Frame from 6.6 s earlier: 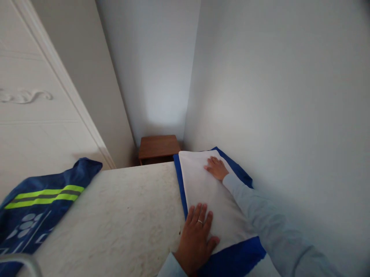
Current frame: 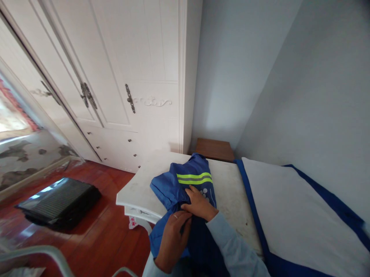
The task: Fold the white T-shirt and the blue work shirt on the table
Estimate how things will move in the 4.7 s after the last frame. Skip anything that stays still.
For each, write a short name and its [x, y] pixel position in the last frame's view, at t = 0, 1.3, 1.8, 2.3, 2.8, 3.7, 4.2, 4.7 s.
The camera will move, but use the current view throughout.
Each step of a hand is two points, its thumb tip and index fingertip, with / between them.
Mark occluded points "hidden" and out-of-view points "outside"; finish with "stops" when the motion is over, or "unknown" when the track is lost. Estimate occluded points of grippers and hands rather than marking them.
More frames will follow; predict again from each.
blue work shirt with reflective stripe: [185, 209] [205, 213] [207, 214] [203, 213] [201, 220] [194, 214] [196, 217] [193, 208]
left hand: [187, 219]/[193, 216] [176, 183]/[169, 176] [166, 171]/[163, 173] [168, 178]/[165, 180] [161, 186]/[161, 185] [162, 166]/[158, 169] [162, 170]/[164, 169] [163, 163]/[162, 157]
right hand: [182, 208]/[184, 190] [262, 194]/[269, 191] [269, 185]/[267, 191] [275, 177]/[277, 172] [271, 189]/[272, 186] [271, 182]/[275, 183] [268, 182]/[270, 180] unknown

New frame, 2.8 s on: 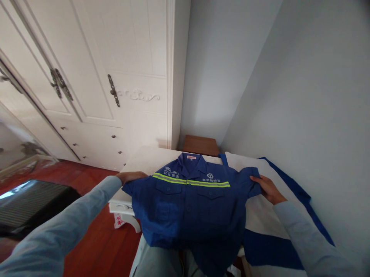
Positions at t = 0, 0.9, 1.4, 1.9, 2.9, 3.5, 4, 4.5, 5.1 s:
blue work shirt with reflective stripe: [188, 208] [181, 203] [183, 206] [180, 198] stops
left hand: [149, 180]/[149, 179] [149, 161]/[146, 165] [150, 165]/[152, 164] [151, 158]/[149, 153] [179, 158]/[176, 152] unknown

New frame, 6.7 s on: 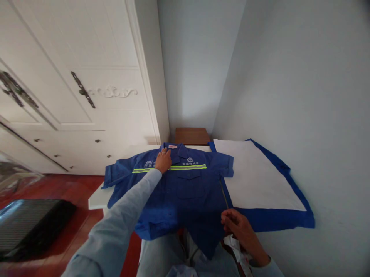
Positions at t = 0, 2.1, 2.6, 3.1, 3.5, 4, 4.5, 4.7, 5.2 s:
left hand: [170, 157]/[170, 150] [133, 199]/[129, 192] [130, 195]/[124, 190] [174, 186]/[169, 177] [173, 183]/[170, 174] [172, 174]/[169, 167] [138, 196]/[134, 188] [131, 200]/[127, 193] [135, 219]/[124, 216]
right hand: [222, 213]/[222, 216] [225, 253]/[223, 244] unknown

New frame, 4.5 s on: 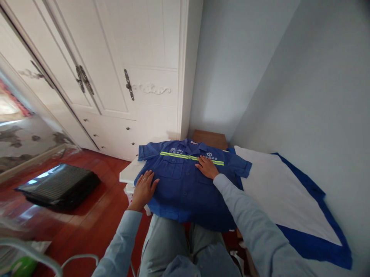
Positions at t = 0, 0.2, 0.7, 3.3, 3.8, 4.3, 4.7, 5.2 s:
blue work shirt with reflective stripe: [187, 183] [187, 183] [188, 183] [185, 205] [187, 203] [186, 195] stops
left hand: [158, 181]/[155, 173] [153, 182]/[150, 175] [152, 201]/[143, 195] [83, 265]/[81, 241] [122, 215]/[116, 211] [115, 207]/[101, 210] [148, 224]/[149, 211] [195, 215]/[190, 200]
right hand: [196, 164]/[198, 158] [196, 166]/[198, 160] [210, 212]/[204, 207] unknown

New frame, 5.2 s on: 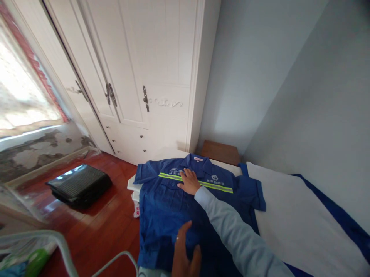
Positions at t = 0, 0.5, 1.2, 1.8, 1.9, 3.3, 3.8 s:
left hand: [197, 238]/[193, 219] [159, 169]/[154, 165] [155, 156]/[152, 149] [159, 184]/[160, 178] [158, 184]/[159, 178] [235, 191]/[234, 182] [235, 192]/[233, 181]
right hand: [177, 185]/[180, 172] [180, 178]/[184, 170] [180, 178]/[184, 170] [183, 171]/[180, 167] [175, 168]/[171, 165] [252, 186]/[259, 185] [265, 183]/[266, 185]

